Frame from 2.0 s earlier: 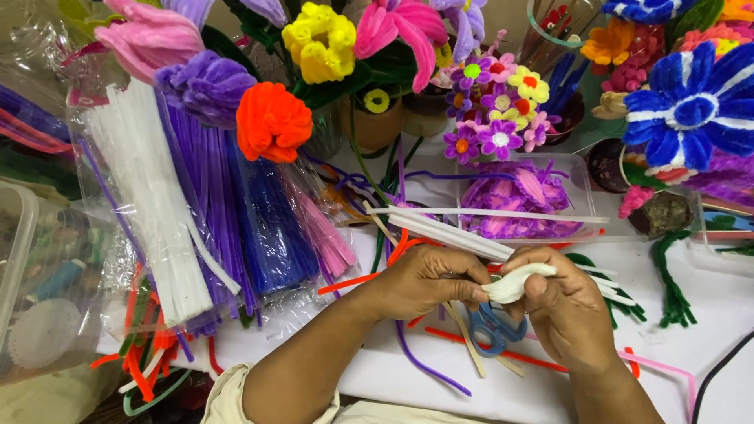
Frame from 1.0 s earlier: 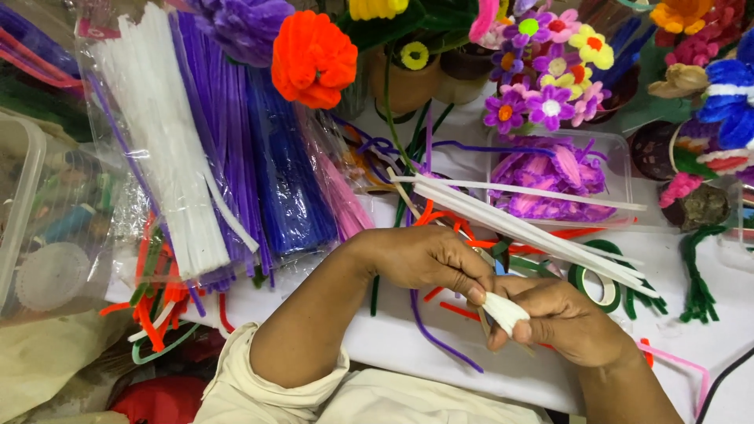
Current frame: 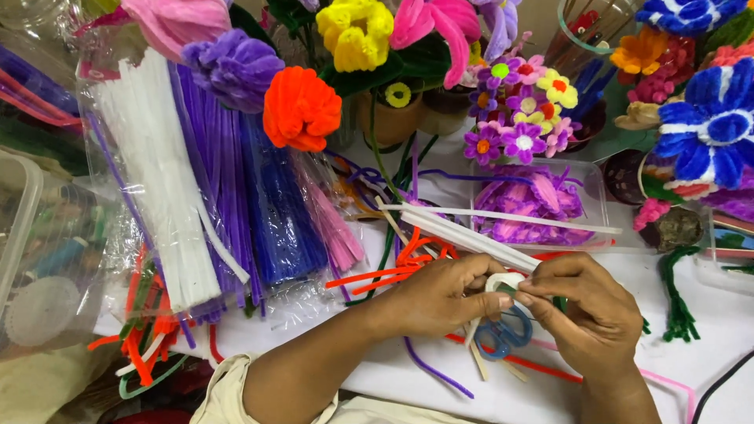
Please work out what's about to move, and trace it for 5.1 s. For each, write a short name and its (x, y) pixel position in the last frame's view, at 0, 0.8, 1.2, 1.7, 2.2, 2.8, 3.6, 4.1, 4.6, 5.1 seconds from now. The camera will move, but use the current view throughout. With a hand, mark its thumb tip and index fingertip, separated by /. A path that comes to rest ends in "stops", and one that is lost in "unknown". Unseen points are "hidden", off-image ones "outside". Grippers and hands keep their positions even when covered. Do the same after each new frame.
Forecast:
white pipe cleaner petal: (504, 281) (516, 285) (510, 288) (510, 288) (493, 272) (512, 261) (492, 272) (549, 208) stops
left hand: (507, 302)/(511, 284) (498, 284)/(485, 290) (496, 287)/(487, 292) (502, 288)/(486, 294) (494, 259)/(502, 240) (505, 292)/(508, 257) (481, 253)/(487, 258) (479, 240)/(479, 226) (467, 243)/(472, 227) (446, 241)/(463, 242)
right hand: (519, 295)/(529, 286) (528, 287)/(519, 280) (525, 290)/(520, 292) (524, 289)/(518, 289) (513, 283)/(498, 251) (542, 265)/(540, 254) (504, 297)/(503, 280) (575, 233)/(573, 226) (575, 224)/(575, 217) (575, 225)/(578, 205)

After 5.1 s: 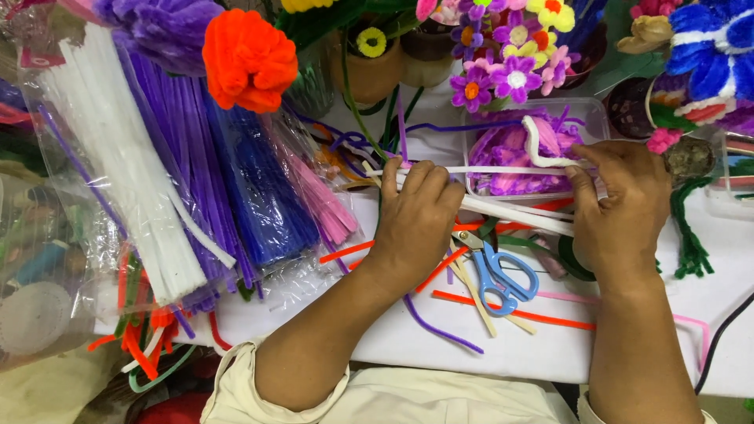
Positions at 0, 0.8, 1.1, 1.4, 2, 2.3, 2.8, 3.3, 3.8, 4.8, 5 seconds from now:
white pipe cleaner: hidden (520, 184) (507, 199) (552, 201) (551, 202) (545, 177) (538, 170) (540, 169) (578, 202) (565, 236) (571, 232)
left hand: (436, 200)/(453, 199) (455, 187)/(469, 183) (465, 198)/(468, 192) (490, 234)/(490, 234) (498, 244)/(501, 243) (501, 244)/(503, 244) (506, 249)/(506, 248) (507, 254)/(508, 249) (493, 247)/(503, 258) (496, 268)/(487, 279) (494, 270)/(494, 279)
right hand: (572, 168)/(574, 146) (567, 183)/(566, 180) (539, 233)/(537, 234) (567, 227)/(559, 224) (571, 238)/(559, 208) (552, 239)/(561, 182) (534, 212)/(559, 176) (536, 209)/(561, 176) (546, 212)/(563, 166) (555, 270)/(550, 222) (554, 269)/(550, 215)

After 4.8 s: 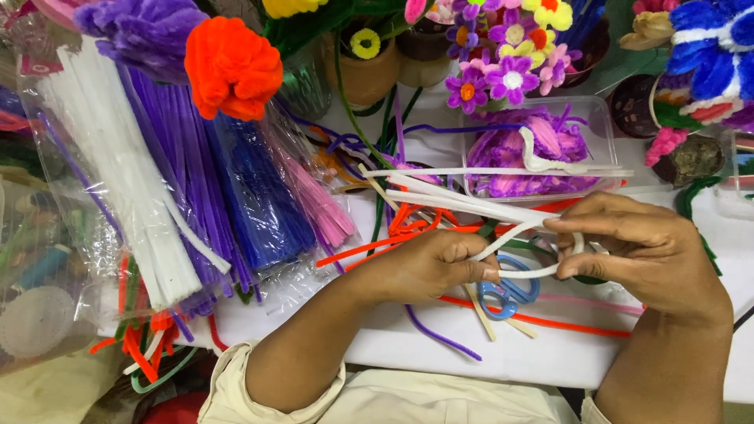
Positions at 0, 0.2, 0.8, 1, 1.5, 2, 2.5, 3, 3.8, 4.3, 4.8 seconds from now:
white pipe cleaner: (568, 239) (574, 235) (536, 231) (498, 244) (473, 247) (485, 207) (483, 206) (486, 210) (468, 199) (461, 192) (462, 188)
left hand: (497, 272)/(488, 283) (495, 274)/(495, 282) (491, 270)/(472, 277) (486, 266)/(465, 271) (485, 255)/(479, 252) (474, 206)/(478, 208) (468, 199)/(481, 207) (466, 198)/(476, 196) (436, 179)/(446, 180) (412, 163)/(414, 168) (409, 161)/(411, 166)
right hand: (558, 274)/(553, 225) (556, 273)/(552, 218) (547, 233)/(559, 205) (505, 256)/(500, 219) (495, 255)/(495, 248) (504, 234)/(506, 233) (503, 234)/(502, 232) (501, 235)/(498, 237) (505, 234)/(495, 203) (509, 233)/(520, 251) (528, 216)/(534, 180)

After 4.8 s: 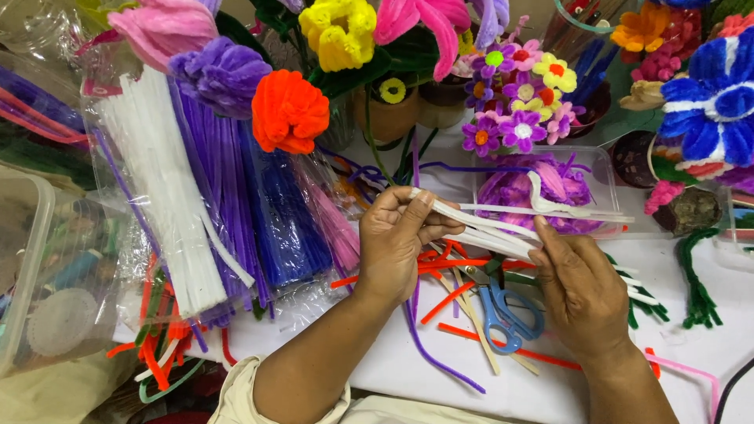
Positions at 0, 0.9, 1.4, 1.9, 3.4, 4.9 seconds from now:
white pipe cleaner: (476, 223) (473, 222) (479, 224) (504, 232) (457, 231) (511, 260)
left hand: (428, 195)/(429, 199) (422, 192)/(420, 199) (424, 194)/(422, 201) (445, 207)/(445, 212) (465, 217)/(466, 222) (498, 278)/(512, 286)
right hand: (536, 253)/(543, 220) (530, 264)/(533, 231) (544, 252)/(538, 227) (580, 239)/(574, 237) (495, 271)/(507, 243) (512, 271)/(522, 257)

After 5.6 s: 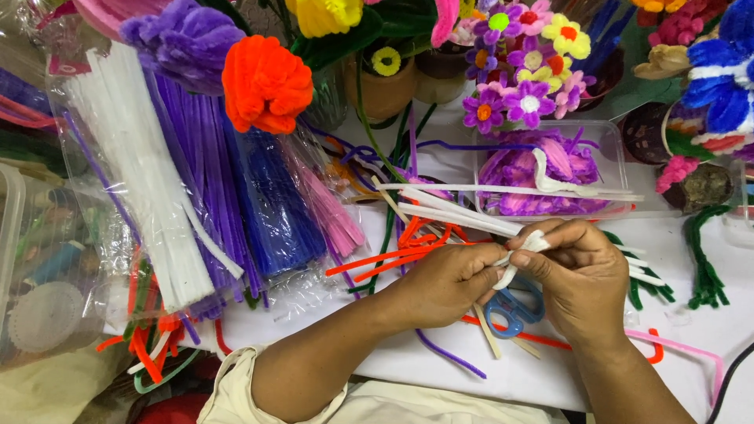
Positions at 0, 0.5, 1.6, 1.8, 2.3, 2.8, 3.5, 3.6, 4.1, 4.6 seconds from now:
white pipe cleaner: (522, 251) (508, 260) (492, 233) (495, 224) (477, 226) (476, 236) (483, 216) (486, 218) (513, 254) (525, 291)
left hand: (502, 271)/(488, 290) (526, 290)/(528, 242) (500, 237)/(472, 253) (493, 231)/(487, 223) (472, 213)/(463, 215) (463, 209)/(464, 198) (488, 227)/(506, 222) (488, 228)/(501, 239) (502, 265)/(507, 276) (505, 295)/(508, 307)
right hand: (513, 262)/(541, 249) (525, 256)/(541, 243) (507, 257)/(507, 262) (508, 252)/(499, 260) (491, 255)/(483, 256) (492, 259)/(486, 261) (499, 255)/(498, 240) (530, 241)/(534, 224) (522, 240)/(513, 238) (529, 309)/(519, 277)

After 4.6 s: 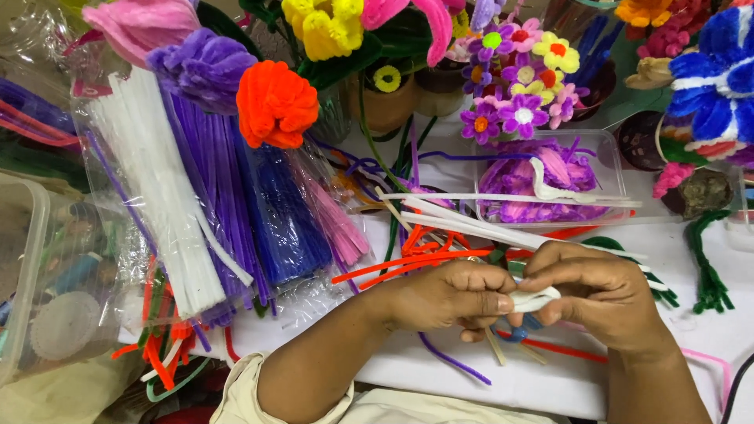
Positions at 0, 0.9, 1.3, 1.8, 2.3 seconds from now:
white pipe cleaner: (530, 299) (509, 269) (520, 284) (515, 293) (507, 276)
left hand: (510, 304)/(513, 316) (497, 278)/(477, 288) (504, 293)/(503, 305) (507, 296)/(515, 307) (502, 285)/(503, 292)
right hand: (534, 317)/(523, 286) (522, 263)/(519, 268) (534, 291)/(511, 264) (527, 289)/(525, 280) (526, 271)/(525, 275)

